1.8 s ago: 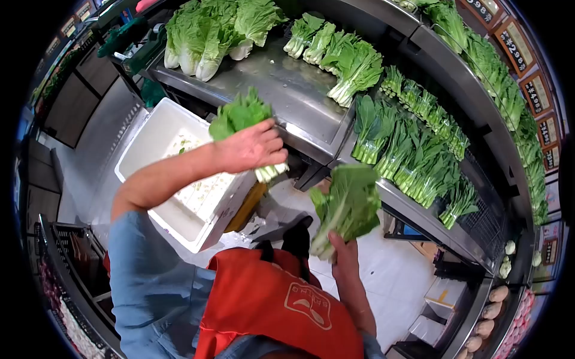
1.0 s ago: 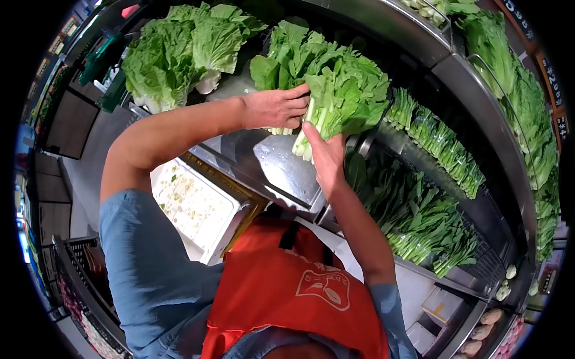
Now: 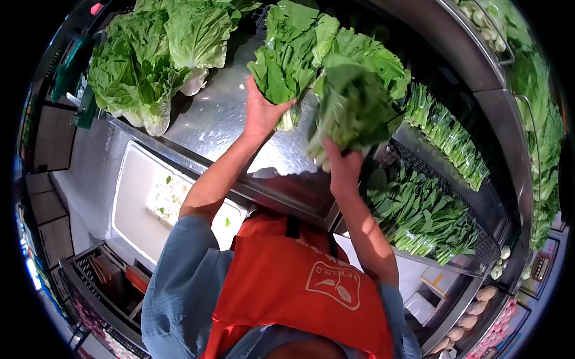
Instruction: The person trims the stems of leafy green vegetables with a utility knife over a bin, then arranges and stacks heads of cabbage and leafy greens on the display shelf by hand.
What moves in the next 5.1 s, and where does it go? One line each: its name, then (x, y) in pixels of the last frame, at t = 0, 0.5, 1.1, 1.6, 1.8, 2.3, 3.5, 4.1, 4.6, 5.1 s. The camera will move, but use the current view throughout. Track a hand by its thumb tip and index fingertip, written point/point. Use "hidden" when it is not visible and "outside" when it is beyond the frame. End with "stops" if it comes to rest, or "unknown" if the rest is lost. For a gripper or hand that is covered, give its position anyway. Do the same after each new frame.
small bunch of bok choy: (280, 85) (324, 96) (317, 101) (312, 102) stops
large bunch of bok choy: (350, 112) (382, 163) (365, 159) (352, 157) (349, 158) (350, 159) (358, 162) (357, 163) stops
broad-leaved bunch of bok choy: (287, 27) (287, 27) (287, 27) (285, 33) (284, 31) (242, 62) (322, 144) (322, 141) (318, 148) (320, 150)
left hand: (295, 98)/(263, 71) (318, 109)/(310, 73) (311, 111)/(300, 75) (293, 45)/(272, 34) (293, 44)/(273, 34) (251, 90)/(229, 67) (316, 174)/(306, 136) (316, 172)/(306, 131) (313, 174)/(302, 136) (300, 47)/(285, 48)
right hand: (324, 142)/(337, 132) (355, 195)/(362, 181) (338, 197)/(346, 186) (325, 194)/(331, 185) (325, 189)/(330, 183) (323, 190)/(329, 183) (330, 182)/(349, 170) (329, 187)/(349, 172) (331, 190)/(350, 175) (334, 197)/(355, 182)

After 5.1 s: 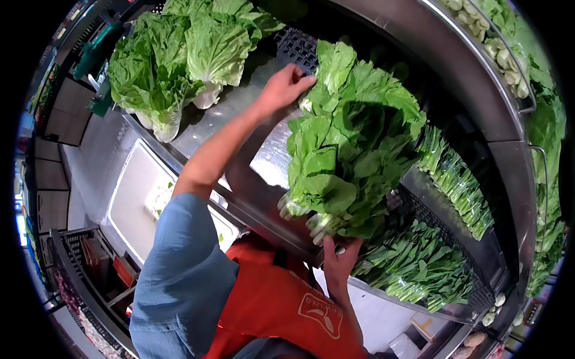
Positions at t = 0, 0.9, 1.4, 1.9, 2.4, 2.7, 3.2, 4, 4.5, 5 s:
pale green bunch of bok choy: (330, 72) (274, 78) (258, 163) (287, 167) (299, 161) (282, 165) (295, 163) (282, 170) stops
left hand: (316, 77)/(301, 75) (263, 75)/(265, 68) (257, 184)/(249, 157) (286, 188)/(284, 162) (295, 171)/(301, 154) (281, 187)/(278, 143) (293, 199)/(296, 155) (211, 130)/(202, 123) (221, 161)/(213, 149) (168, 135)/(141, 126)
right hand: (328, 237)/(352, 224) (325, 247)/(346, 233) (326, 248)/(345, 230) (325, 248)/(342, 233) (323, 240)/(343, 227) (326, 248)/(343, 233) (255, 234)/(250, 214) (261, 173)/(267, 158) (249, 175)/(245, 146) (209, 155)/(215, 134)

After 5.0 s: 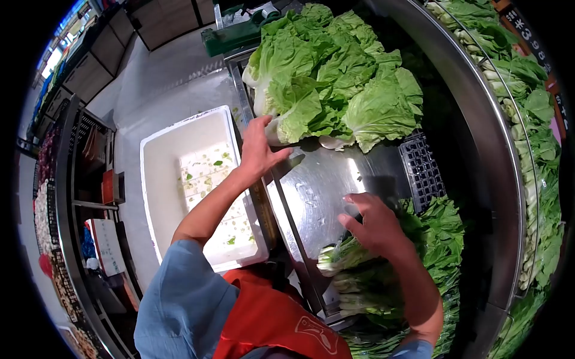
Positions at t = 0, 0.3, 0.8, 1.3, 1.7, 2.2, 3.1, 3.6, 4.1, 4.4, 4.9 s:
napa cabbage: (301, 115) (314, 107) (299, 124) (435, 153) (437, 144) (431, 147) (429, 153) (422, 146) (415, 140) stops
napa cabbage: (380, 109) (380, 109) (380, 109) (380, 109) (372, 121) (377, 136) (397, 132) (395, 140) (431, 174) (431, 173) (429, 178)
left hand: (288, 149)/(270, 118) (303, 143)/(284, 108) (321, 172)/(311, 152) (418, 176)/(413, 137) (427, 160)/(421, 128) (417, 175)/(415, 144) (379, 161)/(375, 115) (393, 179)/(382, 127) (426, 190)/(433, 156) (425, 196)/(430, 154) (284, 98)/(258, 79)
right hand: (342, 218)/(350, 200) (339, 204)/(341, 195) (352, 212)/(354, 203) (377, 239)/(376, 228) (378, 247)/(378, 233) (378, 244)/(378, 228) (427, 153)/(427, 163) (434, 146)/(427, 150) (457, 179)/(453, 176) (455, 180)/(452, 183) (356, 145)/(357, 143)

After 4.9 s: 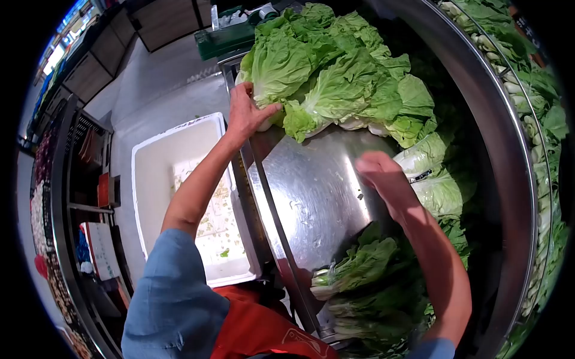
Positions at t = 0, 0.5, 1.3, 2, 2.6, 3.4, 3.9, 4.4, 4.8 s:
napa cabbage: (340, 92) (344, 89) (405, 127) (399, 131) stops
napa cabbage: (280, 70) (280, 71) (272, 70) (261, 75) (435, 168) (419, 176) stops
napa cabbage: hidden hidden hidden hidden (277, 53) (277, 53) (277, 53) (288, 44) (261, 46)
left hand: (278, 107)/(250, 85) (287, 105)/(253, 74) (276, 106)/(252, 77) (247, 98)/(254, 94) (411, 208)/(409, 145) (407, 203)/(412, 156) (394, 210)/(404, 158) (274, 82)/(251, 43) (270, 73)/(255, 52)
right hand: (358, 163)/(359, 159) (308, 104)/(331, 107) (381, 142)/(385, 136) (390, 149)/(386, 159) (430, 216)/(414, 214) (445, 190)/(439, 197) (426, 216)/(431, 214) (427, 208)/(436, 210) (426, 206)/(436, 210)

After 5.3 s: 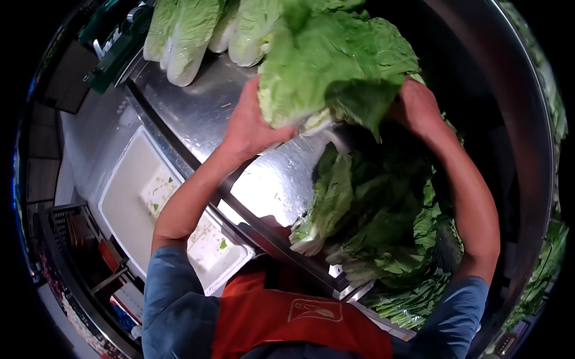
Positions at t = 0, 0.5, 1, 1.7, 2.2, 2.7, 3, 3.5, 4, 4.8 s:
napa cabbage: (328, 72) (327, 78) (282, 73) (334, 78) (322, 76) (307, 92) stops
napa cabbage: (191, 40) (191, 40) (191, 40) (191, 40) (191, 40) (196, 18) (197, 14) (250, 38) (259, 41) (251, 52)
napa cabbage: hidden hidden hidden hidden hidden hidden hidden (173, 16) (173, 16) (193, 11)
left hand: (295, 131)/(268, 78) (307, 133)/(274, 84) (298, 130)/(258, 80) (300, 141)/(279, 86) (287, 153)/(258, 80) (206, 51)/(172, 33) (206, 48)/(171, 33) (248, 86)/(210, 43) (252, 87)/(220, 54) (196, 36)/(168, 27)
right hand: (384, 99)/(397, 100) (382, 98)/(393, 97) (380, 103)/(400, 106) (380, 83)/(385, 63) (389, 91)/(395, 73) (421, 109)/(432, 83) (414, 125)/(421, 95) (385, 126)/(388, 98) (359, 130)/(365, 100) (395, 147)/(395, 102)

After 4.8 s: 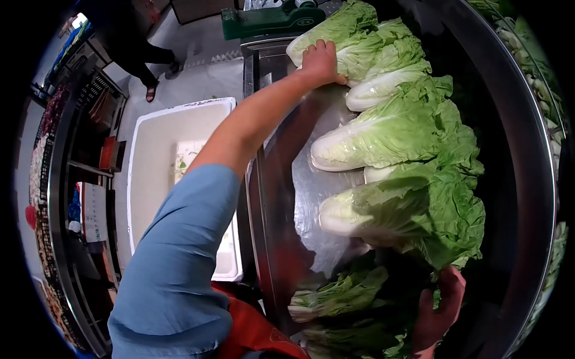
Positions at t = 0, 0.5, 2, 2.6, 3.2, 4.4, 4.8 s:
napa cabbage: (359, 56) (368, 74) (352, 97) stops
napa cabbage: (331, 31) (331, 31) (358, 56) (343, 57) stops
left hand: (345, 78)/(330, 47) (347, 98)/(342, 60) (328, 75)/(327, 34) (159, 184)/(145, 163) (145, 245)/(135, 229) (224, 328)/(239, 293) (342, 326)/(355, 286)
right hand: (428, 295)/(451, 268) (417, 290)/(435, 272) (393, 282)/(409, 264) outside outside outside outside

